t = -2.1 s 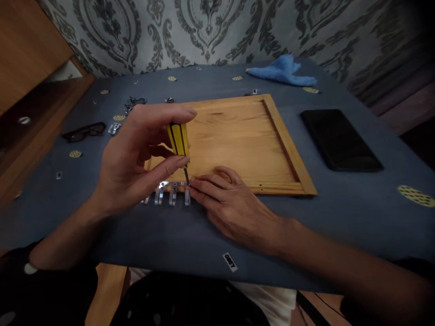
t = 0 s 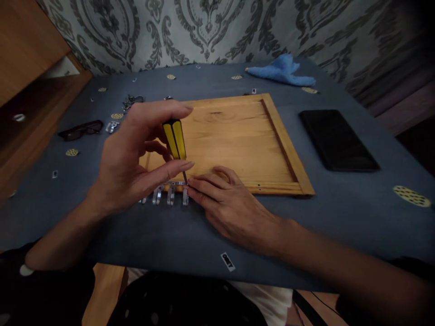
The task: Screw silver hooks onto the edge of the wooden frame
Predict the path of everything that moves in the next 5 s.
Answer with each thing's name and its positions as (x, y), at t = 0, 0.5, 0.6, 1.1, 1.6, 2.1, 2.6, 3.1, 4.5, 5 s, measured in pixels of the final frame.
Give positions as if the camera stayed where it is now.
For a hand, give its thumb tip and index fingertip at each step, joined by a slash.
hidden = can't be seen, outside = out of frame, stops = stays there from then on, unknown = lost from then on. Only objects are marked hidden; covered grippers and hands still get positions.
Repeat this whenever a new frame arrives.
yellow and black screwdriver: (177, 147) (167, 138) (170, 140) (175, 144) (174, 145) (164, 132) (172, 139) (171, 141) (174, 145) (175, 145)
left hand: (187, 169)/(193, 106) (181, 165)/(178, 82) (183, 163)/(185, 91) (188, 168)/(198, 105) (189, 173)/(193, 106) (179, 150)/(179, 91) (183, 155)/(190, 102) (186, 162)/(186, 102) (186, 164)/(196, 108) (187, 166)/(195, 109)

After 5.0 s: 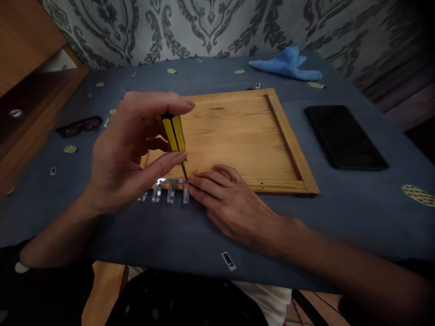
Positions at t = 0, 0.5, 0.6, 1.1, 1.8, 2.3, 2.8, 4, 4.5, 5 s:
yellow and black screwdriver: (176, 140) (172, 140) (172, 140) (149, 125) (167, 175) (153, 154) (150, 166) (138, 171) (115, 192) (69, 235)
left hand: (189, 163)/(198, 98) (189, 164)/(199, 102) (186, 159)/(200, 101) (168, 136)/(168, 86) (180, 198)/(175, 177) (163, 160)/(162, 165) (157, 174)/(148, 181) (130, 234)/(139, 212) unknown

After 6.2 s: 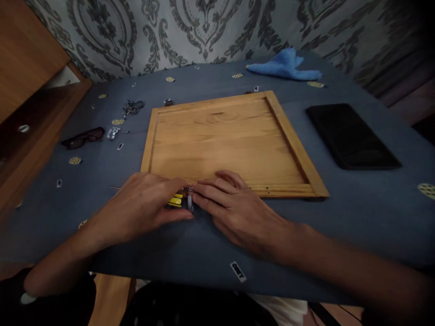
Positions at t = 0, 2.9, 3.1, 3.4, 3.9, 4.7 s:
yellow and black screwdriver: (174, 200) hidden hidden hidden (145, 161) (152, 170)

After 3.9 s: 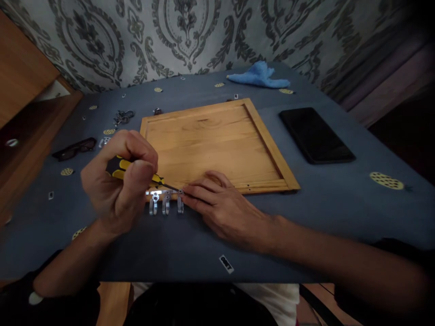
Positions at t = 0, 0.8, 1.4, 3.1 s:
yellow and black screwdriver: (129, 168) (135, 174) (139, 174) (147, 168)
left hand: (144, 159)/(151, 174) (160, 162)/(161, 175) (165, 165)/(162, 175) (183, 183)/(182, 155)

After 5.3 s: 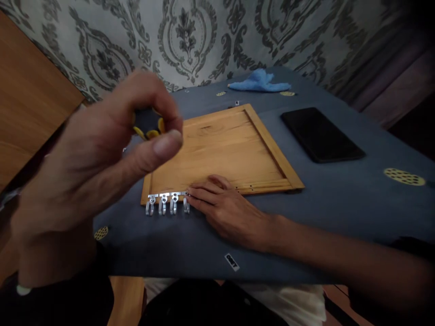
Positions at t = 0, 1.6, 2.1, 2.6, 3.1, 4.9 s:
yellow and black screwdriver: (149, 125) (161, 175) (162, 170) (166, 168) (153, 162) (159, 165)
left hand: (187, 137)/(173, 128) (175, 174)/(169, 170) (178, 174)/(162, 147) (185, 180)/(169, 143) (169, 172)/(152, 140) (171, 177)/(155, 145)

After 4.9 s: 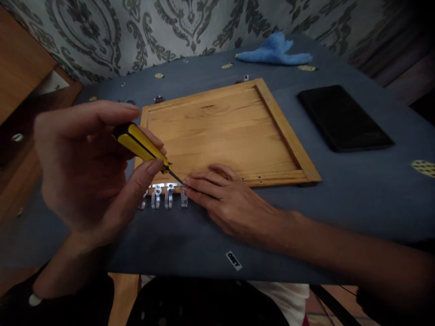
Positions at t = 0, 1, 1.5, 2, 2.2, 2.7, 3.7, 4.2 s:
yellow and black screwdriver: (144, 149) (157, 155) (155, 154) (148, 151) (146, 150) (153, 153) (140, 148) (154, 155)
left hand: (164, 167)/(132, 112) (172, 174)/(152, 114) (172, 172)/(149, 114) unknown

